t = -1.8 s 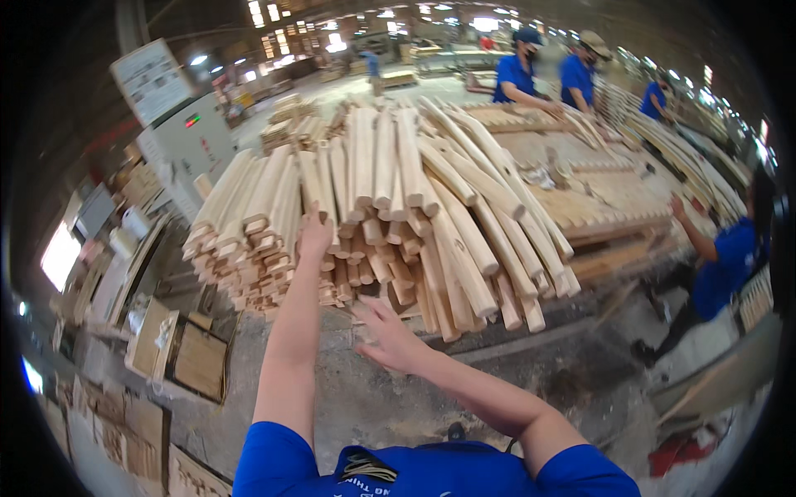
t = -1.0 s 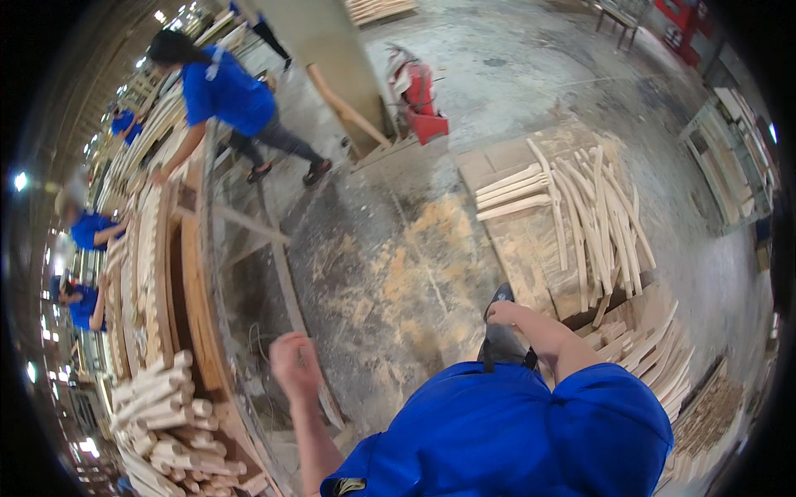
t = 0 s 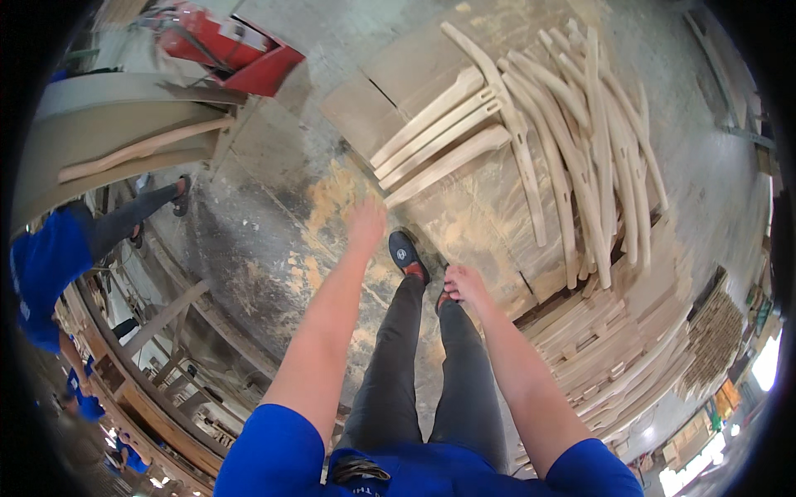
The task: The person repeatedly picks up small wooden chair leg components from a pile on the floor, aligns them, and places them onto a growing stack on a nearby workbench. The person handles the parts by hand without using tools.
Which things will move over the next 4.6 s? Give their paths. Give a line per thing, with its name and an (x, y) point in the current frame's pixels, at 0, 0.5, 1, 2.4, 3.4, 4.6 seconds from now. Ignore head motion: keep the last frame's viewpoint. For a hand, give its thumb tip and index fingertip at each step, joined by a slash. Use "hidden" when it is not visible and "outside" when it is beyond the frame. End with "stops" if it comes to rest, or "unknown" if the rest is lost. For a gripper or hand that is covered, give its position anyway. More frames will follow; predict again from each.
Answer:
pair of curved wooden chair legs: (429, 124) (445, 125) (447, 126) (388, 221) (383, 360) (368, 376)
pair of curved wooden chair legs: (445, 157) (445, 157) (458, 147) (394, 215) (362, 352) (348, 334)
left hand: (389, 210)/(377, 196) (402, 158)/(392, 149) (409, 178)/(406, 160) (426, 283)/(412, 260) (390, 376)/(398, 360) (400, 385)/(390, 394)
right hand: (451, 272)/(447, 274) (434, 188)/(432, 193) (438, 175)/(443, 178) (409, 259)/(413, 234) (390, 373)/(377, 351) (380, 339)/(363, 324)

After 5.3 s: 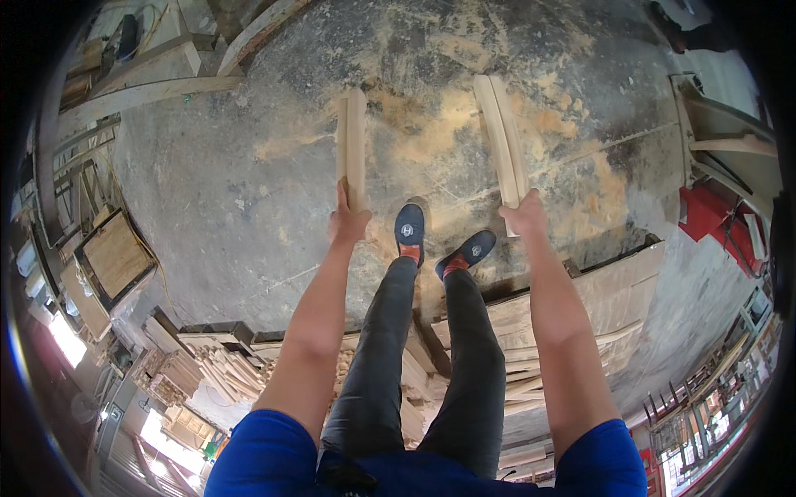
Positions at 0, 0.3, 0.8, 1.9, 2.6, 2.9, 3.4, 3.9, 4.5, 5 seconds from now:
pair of curved wooden chair legs: (352, 152) (328, 161) (372, 236) hidden hidden hidden hidden hidden hidden hidden
pair of curved wooden chair legs: (505, 147) (519, 151) (453, 204) hidden hidden hidden hidden hidden hidden hidden
bunch of curved wooden chair legs: hidden hidden hidden hidden hidden hidden (555, 413) (555, 413) (555, 413) (535, 383)
left hand: (368, 217)/(334, 182) (349, 232)/(317, 195) (417, 300)/(370, 247) unknown
right hand: (503, 211)/(528, 200) (509, 212)/(539, 199) (483, 296)/(512, 253) unknown

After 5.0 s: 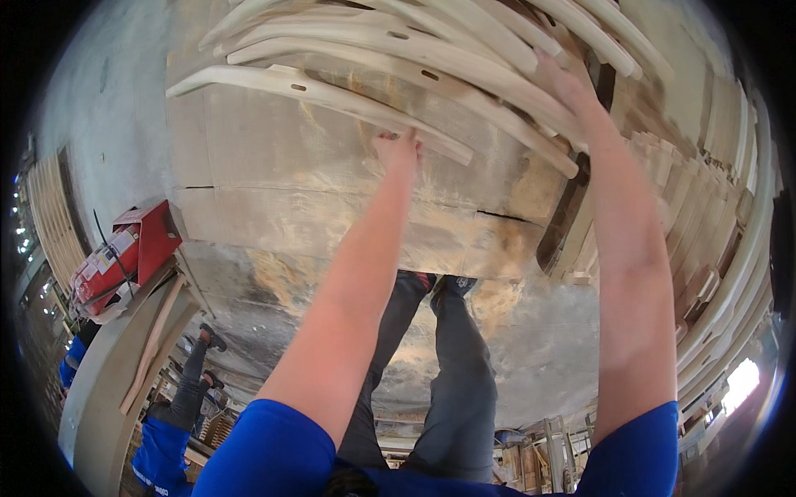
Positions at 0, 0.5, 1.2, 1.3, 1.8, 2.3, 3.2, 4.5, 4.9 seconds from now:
bunch of curved wooden chair legs: (448, 47) (396, 102) (306, 460) outside outside outside outside hidden hidden
left hand: (414, 123)/(393, 133) (445, 162)/(443, 153) (414, 450)/(424, 408) (424, 471)/(432, 429) outside outside outside (433, 486)/(422, 462) (394, 215)/(381, 218)
right hand: (533, 52)/(543, 63) (450, 145)/(452, 143) (422, 426)/(431, 385) (429, 455)/(440, 413) outside outside outside (610, 341)/(622, 311) (588, 143)/(617, 82)

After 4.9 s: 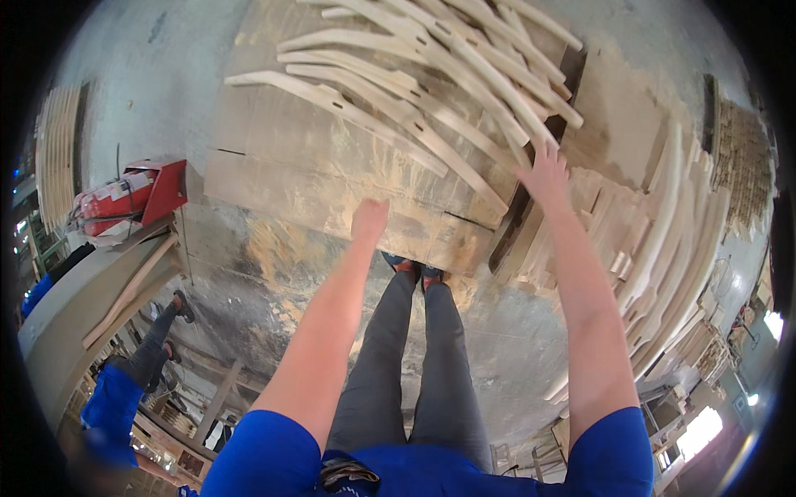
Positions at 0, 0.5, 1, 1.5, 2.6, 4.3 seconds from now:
bunch of slotted wooden chair legs: (398, 106) (411, 115) (404, 140) (375, 170) (356, 464) outside
left hand: (393, 200)/(381, 203) (408, 136)/(399, 144) (437, 189)/(429, 188) (413, 221)/(411, 217) (383, 491)/(379, 455) outside
right hand: (523, 169)/(547, 134) (500, 123)/(517, 93) (480, 146)/(495, 137) (420, 209)/(423, 201) (404, 446)/(397, 420) outside

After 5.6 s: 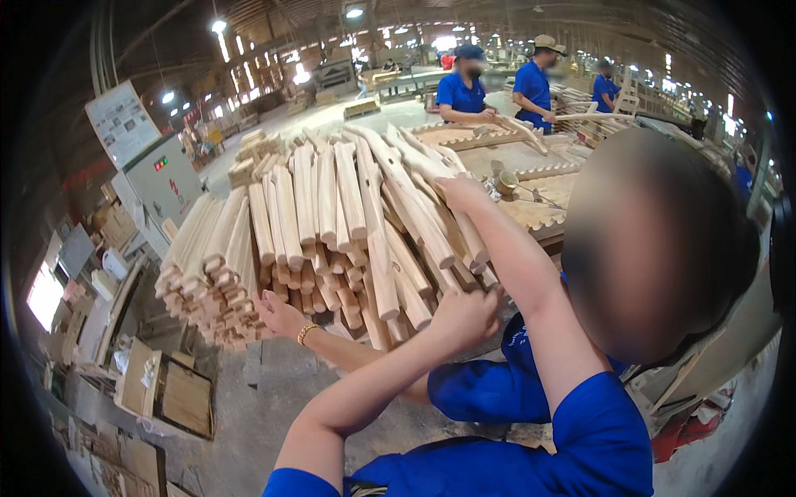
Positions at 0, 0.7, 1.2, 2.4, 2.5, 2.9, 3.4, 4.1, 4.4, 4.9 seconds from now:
left hand: (493, 319)/(494, 287) (416, 479)/(439, 465) outside outside outside outside outside outside stops
right hand: (452, 196)/(439, 180) (415, 222)/(421, 214) outside outside outside outside unknown

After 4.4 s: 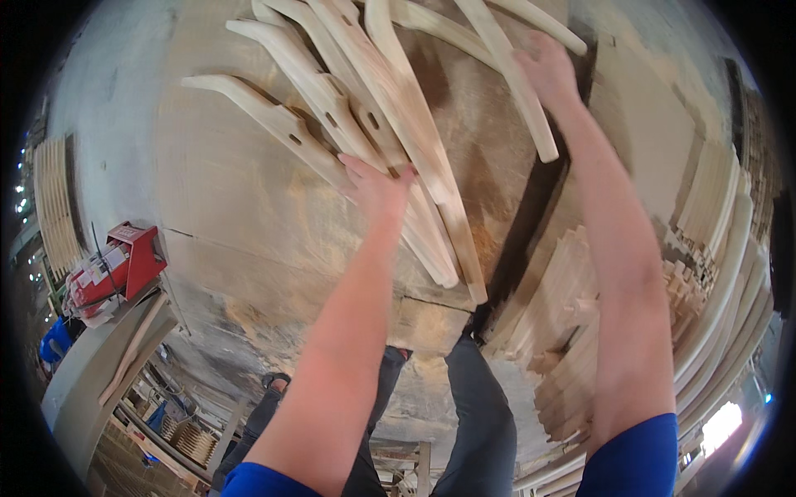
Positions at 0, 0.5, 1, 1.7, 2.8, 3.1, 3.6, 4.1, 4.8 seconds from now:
large bunch of wooden chair legs: (361, 130) (355, 128) (348, 163) (352, 175) outside outside outside outside outside
left hand: (410, 166)/(340, 155) (407, 166)/(338, 154) (385, 248)/(367, 244) (394, 233)/(398, 228) outside/(408, 496) outside outside outside outside
right hand: (516, 48)/(531, 30) (513, 62)/(535, 49) (371, 194)/(404, 159) (408, 250)/(431, 228) outside/(427, 467) outside/(419, 463) outside outside outside/(390, 496)

